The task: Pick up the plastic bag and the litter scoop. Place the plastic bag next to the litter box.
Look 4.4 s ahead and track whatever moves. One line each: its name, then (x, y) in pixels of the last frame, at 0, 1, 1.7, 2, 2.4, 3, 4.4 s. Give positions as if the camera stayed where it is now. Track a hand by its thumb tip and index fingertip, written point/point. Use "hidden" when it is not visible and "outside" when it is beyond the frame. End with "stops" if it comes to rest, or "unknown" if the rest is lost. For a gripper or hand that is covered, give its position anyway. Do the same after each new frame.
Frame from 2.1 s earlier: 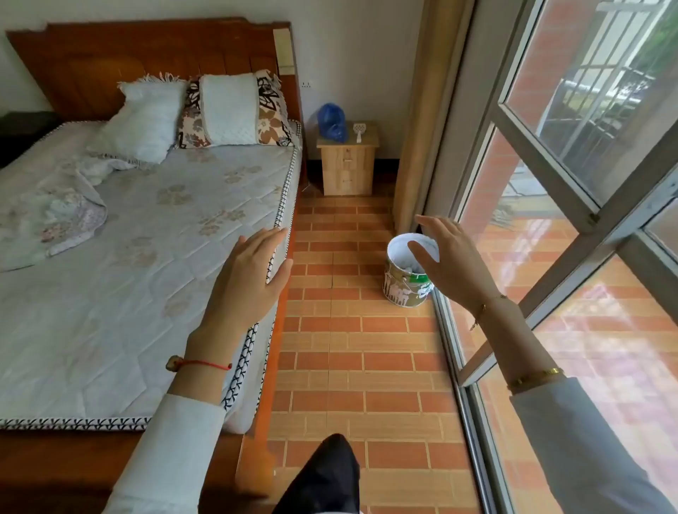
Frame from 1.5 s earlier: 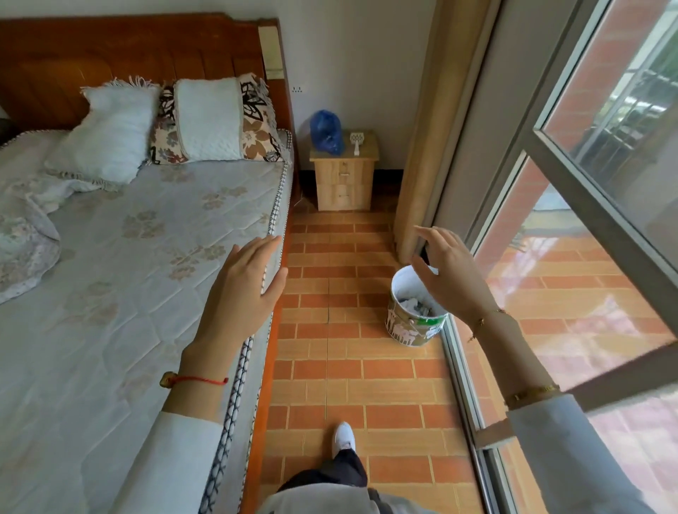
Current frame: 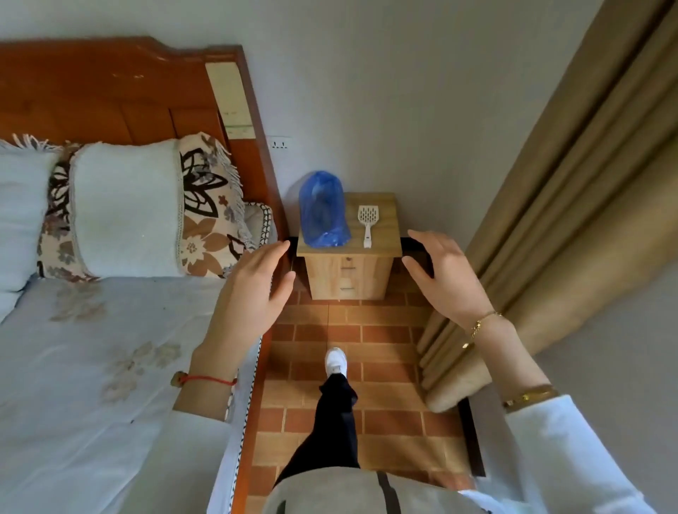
blue plastic bag: (323, 210) (323, 210) (323, 210) (323, 210) (321, 209) (307, 185) (277, 220)
white slotted litter scoop: (368, 221) (368, 221) (368, 221) (368, 221) (366, 221) (353, 174) (275, 184)
left hand: (290, 273)/(285, 242) (311, 150)/(305, 146) (317, 209)/(317, 226) (321, 224)/(321, 241) (325, 239)/(323, 242) (302, 185)/(300, 191) (288, 237)/(281, 249)
right hand: (410, 259)/(414, 234) (371, 137)/(373, 133) (365, 196)/(368, 199) (362, 220)/(370, 223) (363, 229)/(369, 230) (356, 184)/(358, 185) (291, 189)/(292, 188)

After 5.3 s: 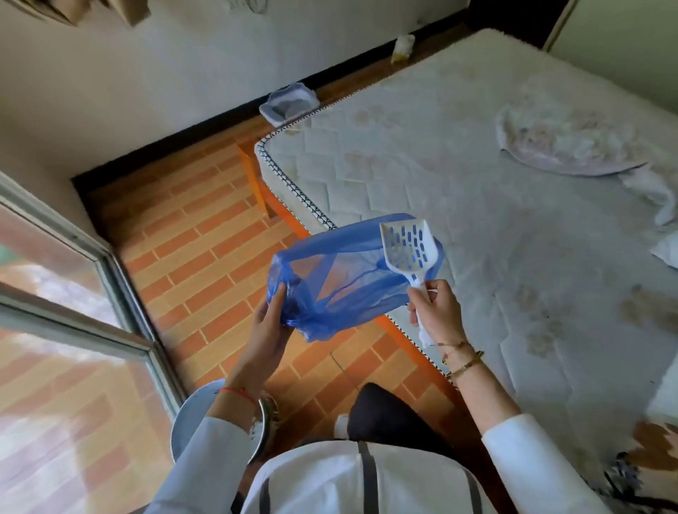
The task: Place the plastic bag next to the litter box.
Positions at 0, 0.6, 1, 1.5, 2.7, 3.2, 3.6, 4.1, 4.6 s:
blue plastic bag: (347, 276) (195, 133) (130, 79) (84, 11) outside outside outside outside outside
white slotted litter scoop: (414, 266) (260, 127) (190, 79) (153, 33) outside outside outside outside outside
left hand: (287, 286)/(302, 275) (164, 170)/(174, 164) (109, 117)/(121, 117) (69, 41)/(84, 47) outside outside outside outside outside
right hand: (411, 289)/(418, 290) (271, 154)/(278, 153) (206, 104)/(211, 103) (165, 57)/(171, 59) outside outside outside outside outside

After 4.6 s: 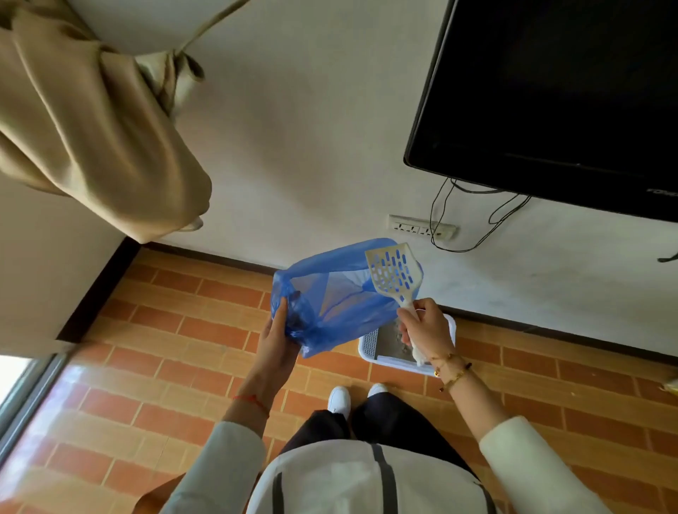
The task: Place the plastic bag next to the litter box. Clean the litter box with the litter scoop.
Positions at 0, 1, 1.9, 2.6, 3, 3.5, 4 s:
blue plastic bag: (337, 294) (362, 317) (336, 336) (344, 343) stops
white slotted litter scoop: (399, 288) (395, 296) (351, 322) (363, 329) (381, 330) (415, 336) (431, 347)
left hand: (281, 305)/(292, 301) (330, 344)/(329, 335) (319, 353)/(319, 347) (338, 365)/(318, 362) (354, 360)/(353, 349) (375, 349)/(373, 340) (381, 344)/(380, 335)
right hand: (400, 310)/(408, 311) (405, 310)/(410, 307) (357, 330)/(359, 327) (368, 336)/(370, 333) (387, 338)/(388, 335) (421, 341)/(425, 341) (437, 349)/(439, 349)

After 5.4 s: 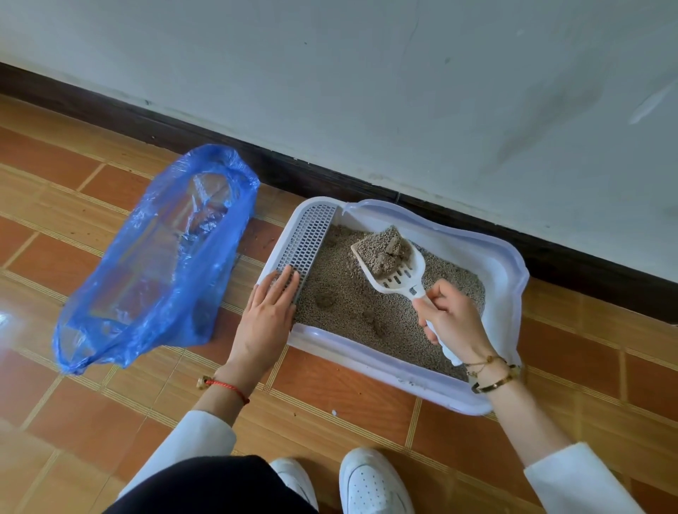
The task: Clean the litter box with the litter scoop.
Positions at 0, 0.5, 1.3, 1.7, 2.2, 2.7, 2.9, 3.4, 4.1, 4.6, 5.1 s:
blue plastic bag: (161, 260) (161, 260) (161, 260) (161, 260) (161, 260) (119, 252) (141, 260) (152, 263) (191, 268) (210, 266) (209, 264)
white slotted litter scoop: (403, 278) (403, 275) (406, 267) (397, 263) (329, 239) (240, 225) (229, 221) (239, 232) (376, 267) (365, 312) (363, 302)
left hand: (291, 305)/(294, 275) (291, 304)/(294, 275) (291, 304)/(294, 276) (292, 303)/(294, 275) (211, 280)/(187, 244) (220, 294)/(232, 274) (237, 305)/(253, 283) (256, 301)/(256, 280) (283, 299)/(286, 270) (283, 304)/(290, 279) (275, 301)/(291, 277)
right hand: (416, 299)/(427, 307) (416, 296)/(427, 306) (418, 289)/(427, 297) (409, 286)/(417, 293) (342, 263)/(351, 271) (257, 241)/(267, 242) (253, 234)/(262, 234) (280, 239)/(268, 228) (399, 286)/(407, 289) (384, 309)/(389, 320) (383, 316)/(390, 319)

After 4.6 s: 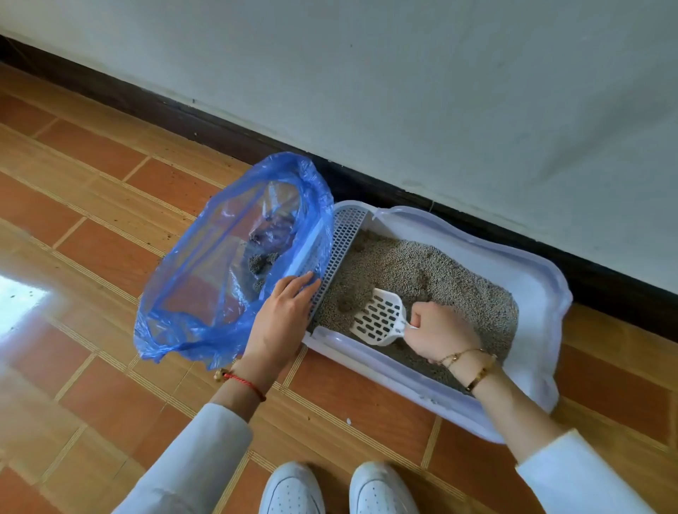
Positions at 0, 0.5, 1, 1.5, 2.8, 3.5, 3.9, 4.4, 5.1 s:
white slotted litter scoop: (390, 322) (388, 312) (408, 287) (359, 249) (381, 254) (424, 347) (406, 318) (422, 284) (407, 265)
right hand: (410, 321)/(415, 333) (407, 328)/(415, 332) (431, 309)/(437, 317) (378, 271)/(382, 274) (402, 270)/(408, 274) (444, 356)/(447, 361) (424, 335)/(434, 342) (443, 308)/(450, 317) (423, 288)/(428, 296)

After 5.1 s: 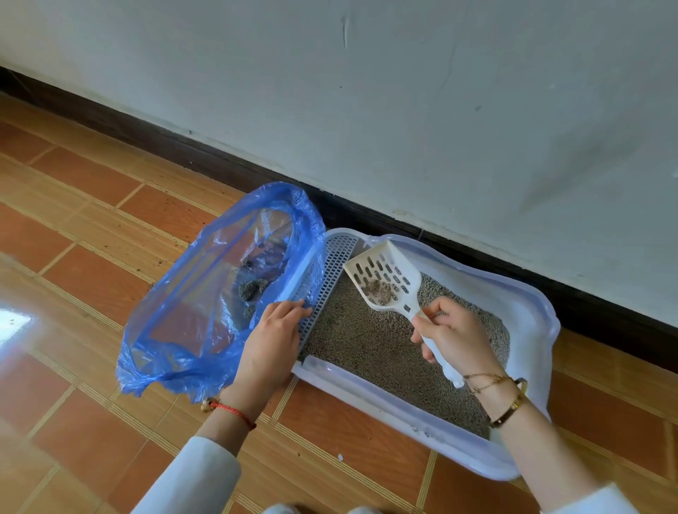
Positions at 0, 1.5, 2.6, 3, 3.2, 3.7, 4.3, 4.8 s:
white slotted litter scoop: (397, 294) (438, 341) (416, 311) (426, 309) (425, 307) (425, 303) (368, 277) (270, 249)
right hand: (414, 317)/(419, 325) (457, 360)/(464, 367) (430, 335)/(436, 346) (443, 335)/(449, 346) (443, 334)/(447, 344) (443, 328)/(446, 337) (387, 296)/(391, 304) (300, 254)/(295, 244)

